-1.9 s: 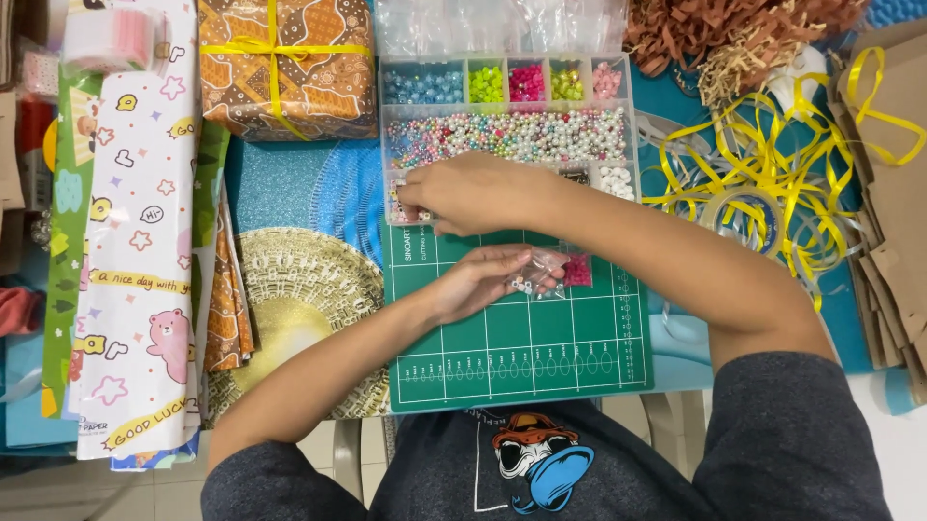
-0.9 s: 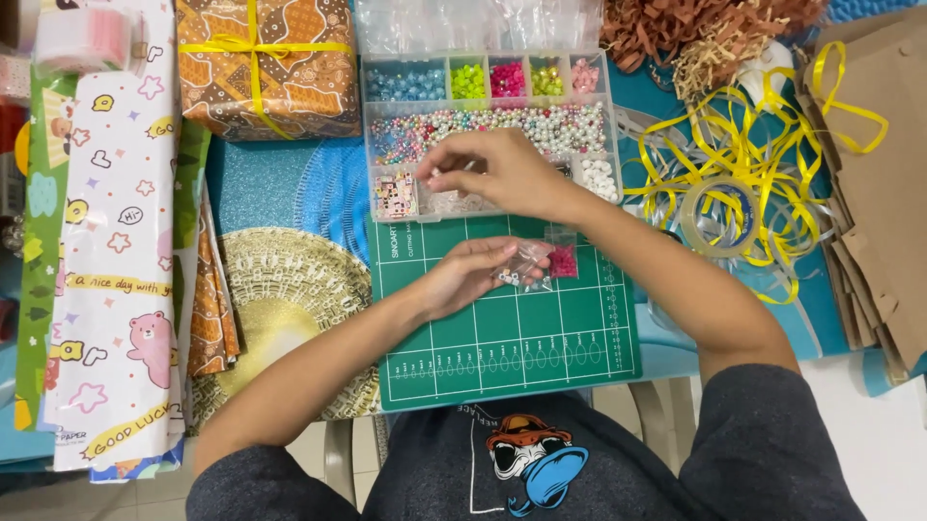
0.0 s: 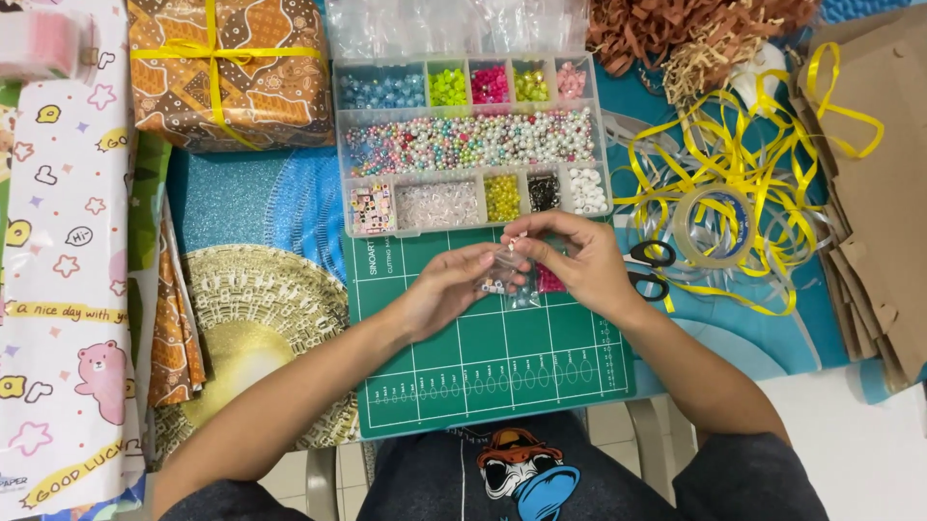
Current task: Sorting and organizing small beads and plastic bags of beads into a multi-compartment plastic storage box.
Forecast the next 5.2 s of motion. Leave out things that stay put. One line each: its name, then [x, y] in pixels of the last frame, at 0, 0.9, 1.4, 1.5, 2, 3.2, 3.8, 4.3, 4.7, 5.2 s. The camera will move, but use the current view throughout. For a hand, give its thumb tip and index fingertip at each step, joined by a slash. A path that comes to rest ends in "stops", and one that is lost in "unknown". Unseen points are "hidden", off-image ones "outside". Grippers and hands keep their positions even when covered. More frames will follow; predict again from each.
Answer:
left hand: [490, 256]/[522, 255] [492, 248]/[521, 246] [489, 248]/[517, 246] [489, 248]/[518, 246] [490, 249]/[520, 246] [492, 249]/[521, 248] [491, 258]/[517, 246] [492, 259]/[514, 238] [490, 255]/[520, 250] [490, 254]/[519, 250]
right hand: [511, 245]/[505, 227] [518, 236]/[507, 220] [518, 240]/[499, 223] [516, 240]/[497, 223] [518, 239]/[509, 226] [519, 244]/[498, 200] [442, 227]/[425, 225] [381, 225]/[390, 221] [382, 224]/[388, 226] [397, 238]/[390, 236]

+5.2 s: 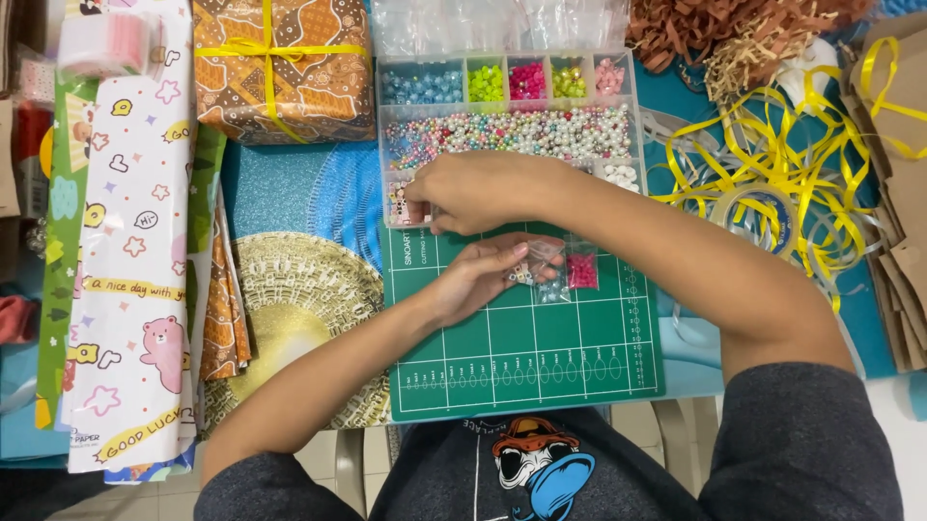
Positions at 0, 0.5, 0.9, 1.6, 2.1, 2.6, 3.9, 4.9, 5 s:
small letter bead: hidden [429, 195] [558, 223] [556, 235] hidden hidden hidden hidden hidden
right hand: [434, 229]/[427, 226] [426, 213]/[423, 204] [555, 226]/[547, 214] [562, 238]/[553, 225] [559, 236]/[544, 223] [562, 235]/[533, 219] [446, 178]/[424, 189] [416, 203]/[408, 212] [404, 208]/[406, 212]

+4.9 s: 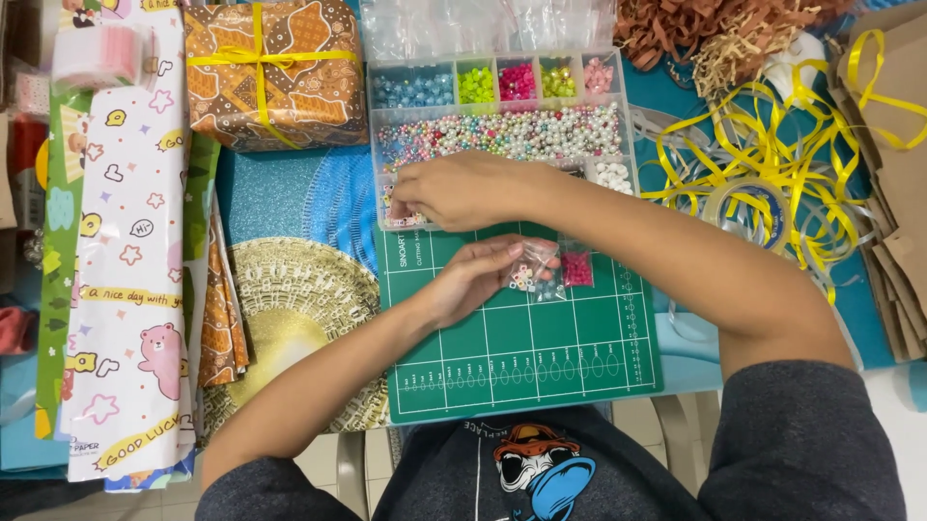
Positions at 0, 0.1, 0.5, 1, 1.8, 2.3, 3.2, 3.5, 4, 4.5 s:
small letter bead: hidden hidden hidden hidden hidden hidden [467, 202] [562, 233] stops
right hand: [409, 205]/[402, 214] [398, 210]/[400, 214] [414, 216]/[413, 220] [414, 214]/[416, 216] [410, 220]/[411, 225] [404, 227]/[405, 224] [467, 209]/[459, 196] [556, 238]/[553, 223] stops

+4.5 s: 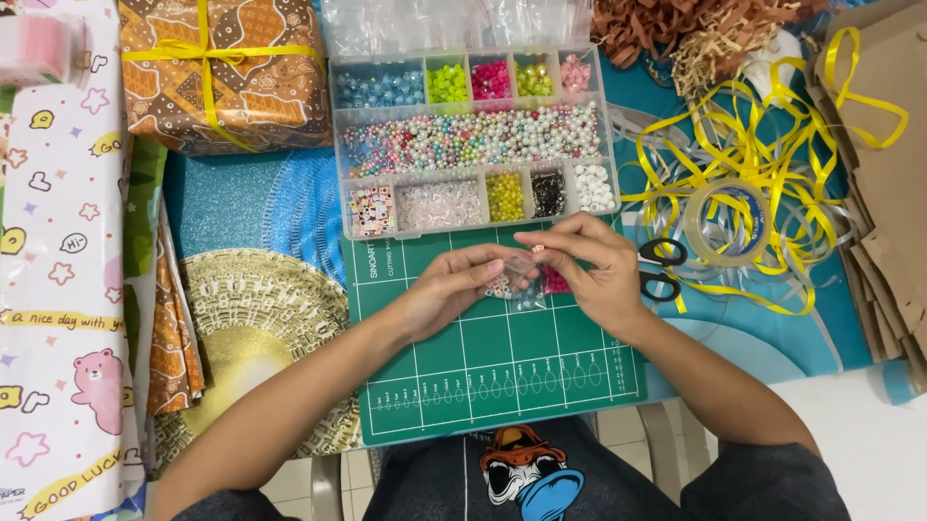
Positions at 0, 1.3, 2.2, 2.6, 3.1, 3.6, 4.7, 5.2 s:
left hand: [501, 261]/[531, 255] [506, 262]/[531, 259] [505, 260]/[528, 257] [501, 264]/[528, 257] [505, 269]/[525, 260] [502, 268]/[525, 257] [503, 272]/[514, 234] [500, 268]/[528, 264]
right hand: [533, 249]/[525, 233] [523, 251]/[507, 232] [527, 254]/[499, 243] [495, 220]/[471, 211] [379, 203]/[373, 201] [376, 219]/[378, 215] [375, 213]/[376, 206] [389, 215]/[386, 219]

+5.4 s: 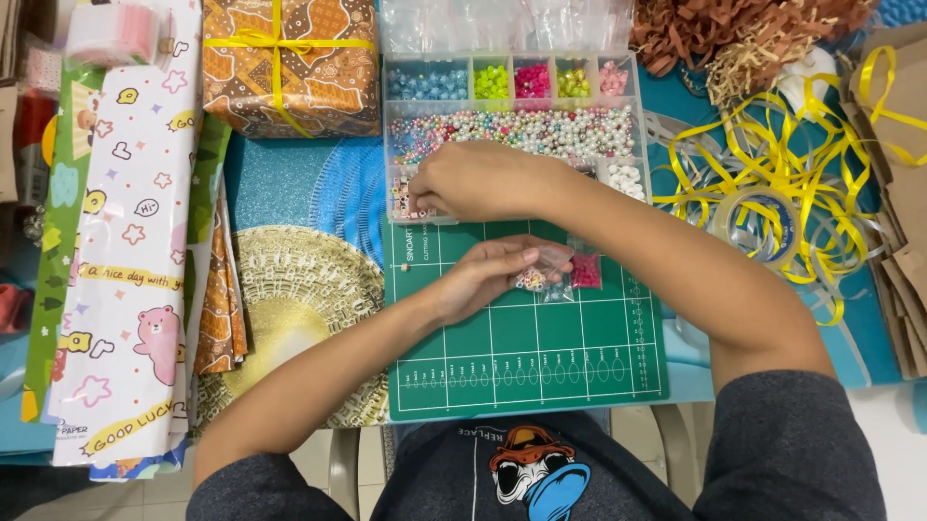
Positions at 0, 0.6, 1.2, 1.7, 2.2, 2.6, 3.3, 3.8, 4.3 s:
clear zip bag of letter beads: [539, 271] [551, 289] [550, 312] [549, 308] [536, 260] [540, 258] [539, 259] [538, 257] [543, 243]
small pale bead: [404, 268] [404, 268] [404, 268] [496, 238] [578, 212] [582, 214] hidden hidden hidden
left hand: [537, 248]/[566, 250] [546, 271]/[578, 271] [557, 297]/[579, 285] [550, 288]/[571, 278] [533, 239]/[562, 238] [533, 240]/[561, 241] [531, 242]/[557, 241] [533, 241]/[559, 239] [523, 221]/[561, 222]
right hand: [426, 206]/[424, 208] [414, 230]/[421, 217] [405, 290]/[400, 284] [415, 280]/[407, 281] [566, 226]/[564, 214] [563, 232]/[555, 222] [562, 240]/[559, 227] [556, 239]/[547, 226] [556, 236]/[561, 230]

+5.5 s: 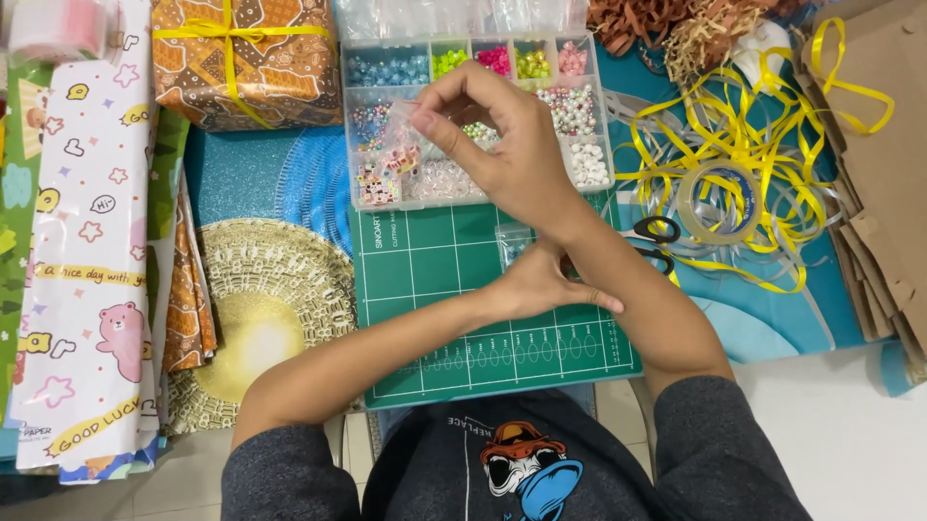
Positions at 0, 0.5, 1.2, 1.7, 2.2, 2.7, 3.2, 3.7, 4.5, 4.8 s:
clear zip bag of letter beads: [404, 142] [471, 134] [507, 236] [519, 240] [515, 252] stops
left hand: [619, 307]/[621, 255] [577, 278]/[568, 254] [511, 259]/[505, 217] [495, 252]/[477, 216] [503, 265]/[489, 236] [469, 228]/[484, 223] [412, 196]/[496, 190] [420, 242]/[477, 196] [476, 240]/[477, 187] [490, 245]/[479, 196]
right hand: [418, 122]/[420, 121] [497, 122]/[496, 121] [519, 228]/[524, 217] [521, 231]/[513, 216] [514, 74]/[507, 54] [514, 7]/outside [501, 253]/[496, 238] [504, 265]/[496, 248] [577, 154]/[566, 150] [555, 167]/[557, 166]

